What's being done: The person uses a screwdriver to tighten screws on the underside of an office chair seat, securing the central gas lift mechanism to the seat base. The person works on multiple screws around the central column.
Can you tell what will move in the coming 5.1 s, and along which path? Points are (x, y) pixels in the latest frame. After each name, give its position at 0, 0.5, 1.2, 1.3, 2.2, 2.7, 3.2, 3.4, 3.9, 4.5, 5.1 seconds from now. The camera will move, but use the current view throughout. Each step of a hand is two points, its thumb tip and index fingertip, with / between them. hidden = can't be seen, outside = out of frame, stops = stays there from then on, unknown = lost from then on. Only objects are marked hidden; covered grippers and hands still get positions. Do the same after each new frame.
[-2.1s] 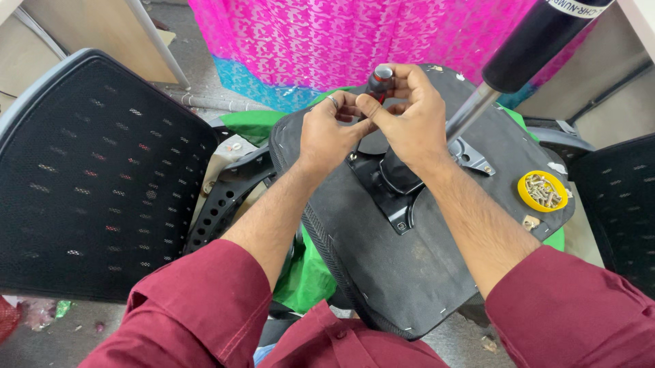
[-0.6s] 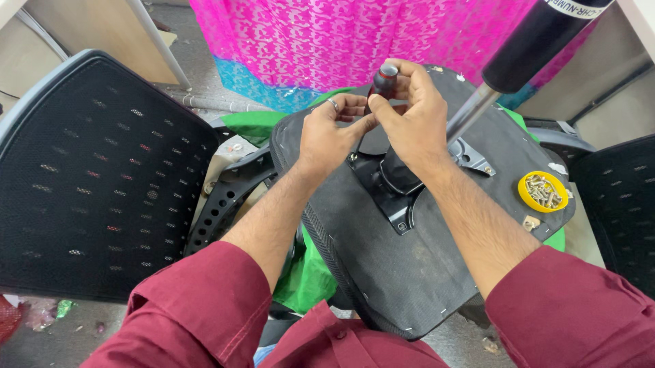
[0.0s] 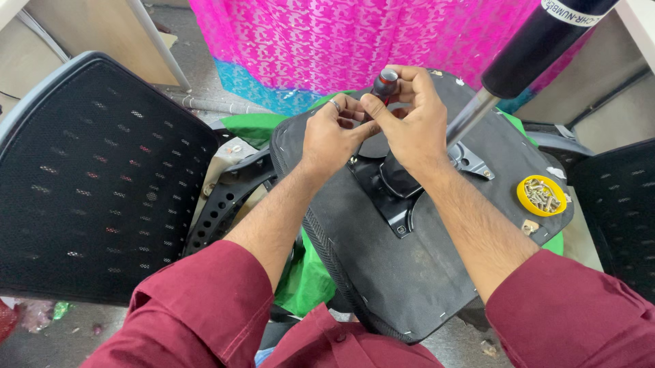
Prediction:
left hand: (380, 125)/(361, 118) (380, 131)/(366, 109) (379, 129)/(365, 109) (380, 131)/(366, 115) (379, 129)/(360, 115) (382, 127)/(374, 105) (380, 128)/(365, 114) (385, 129)/(372, 107) (383, 128)/(370, 113) (378, 129)/(365, 113) (368, 137)/(366, 115)
right hand: (368, 101)/(387, 78) (372, 99)/(388, 69) (370, 101)/(392, 69) (372, 98)/(388, 68) (370, 98)/(388, 68) (374, 93)/(390, 64) (370, 98)/(391, 72) (374, 95)/(389, 68) (381, 93)/(404, 55) (375, 102)/(398, 64) (386, 93)/(403, 61)

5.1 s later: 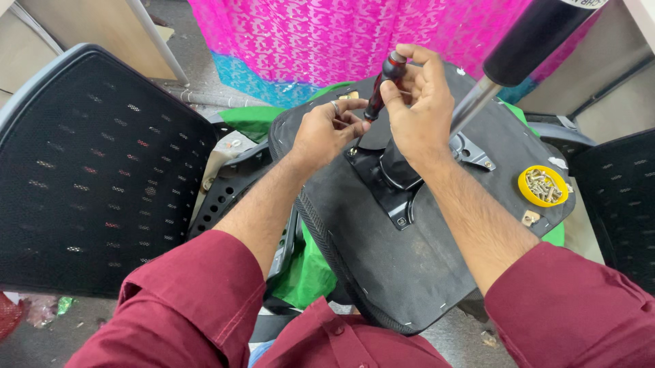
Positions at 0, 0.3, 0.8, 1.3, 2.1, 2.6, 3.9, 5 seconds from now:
left hand: (366, 129)/(363, 107) (351, 155)/(348, 133) (355, 155)/(350, 146) (354, 155)/(352, 143) (356, 158)/(347, 151) stops

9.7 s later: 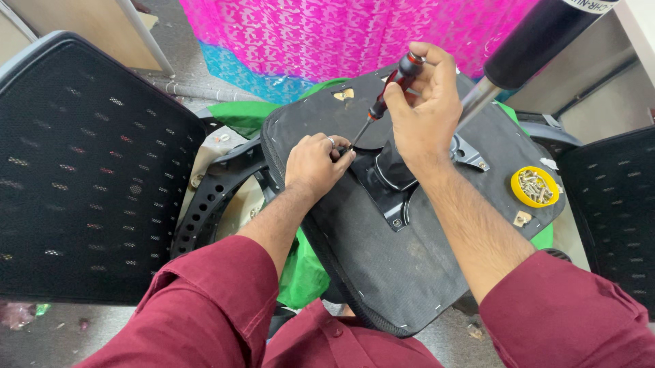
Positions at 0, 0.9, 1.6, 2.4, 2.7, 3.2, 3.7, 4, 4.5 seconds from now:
red and black screwdriver: (385, 98) (402, 96) (400, 98) (395, 100) stops
right hand: (389, 83)/(415, 45) (421, 75)/(461, 43) (417, 75)/(451, 47) (405, 76)/(427, 50) stops

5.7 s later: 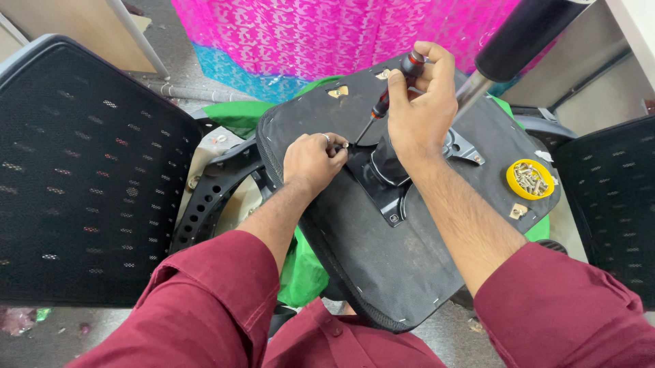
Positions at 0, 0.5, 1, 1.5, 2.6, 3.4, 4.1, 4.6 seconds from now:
red and black screwdriver: (387, 98) (421, 104) (498, 192) (493, 193) (435, 190) (375, 99) (372, 106) (357, 100)
right hand: (394, 72)/(418, 47) (448, 82)/(485, 68) (511, 180)/(554, 165) (482, 184)/(530, 164) (419, 182)/(464, 153) (363, 83)/(407, 38) (360, 94)/(402, 52) (358, 91)/(373, 40)

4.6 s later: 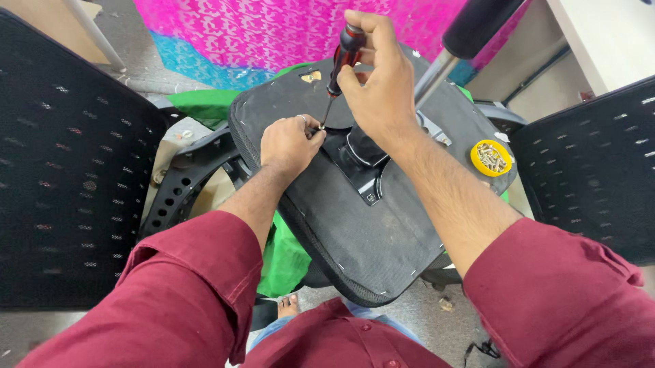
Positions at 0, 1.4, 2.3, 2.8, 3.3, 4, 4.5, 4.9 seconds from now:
right hand: (339, 71)/(354, 19) (333, 41)/(349, 24) (334, 37)/(345, 15) (339, 37)/(350, 13) (329, 37)/(347, 20) (333, 37)/(352, 21) (339, 42)/(355, 10) (339, 40)/(354, 13)

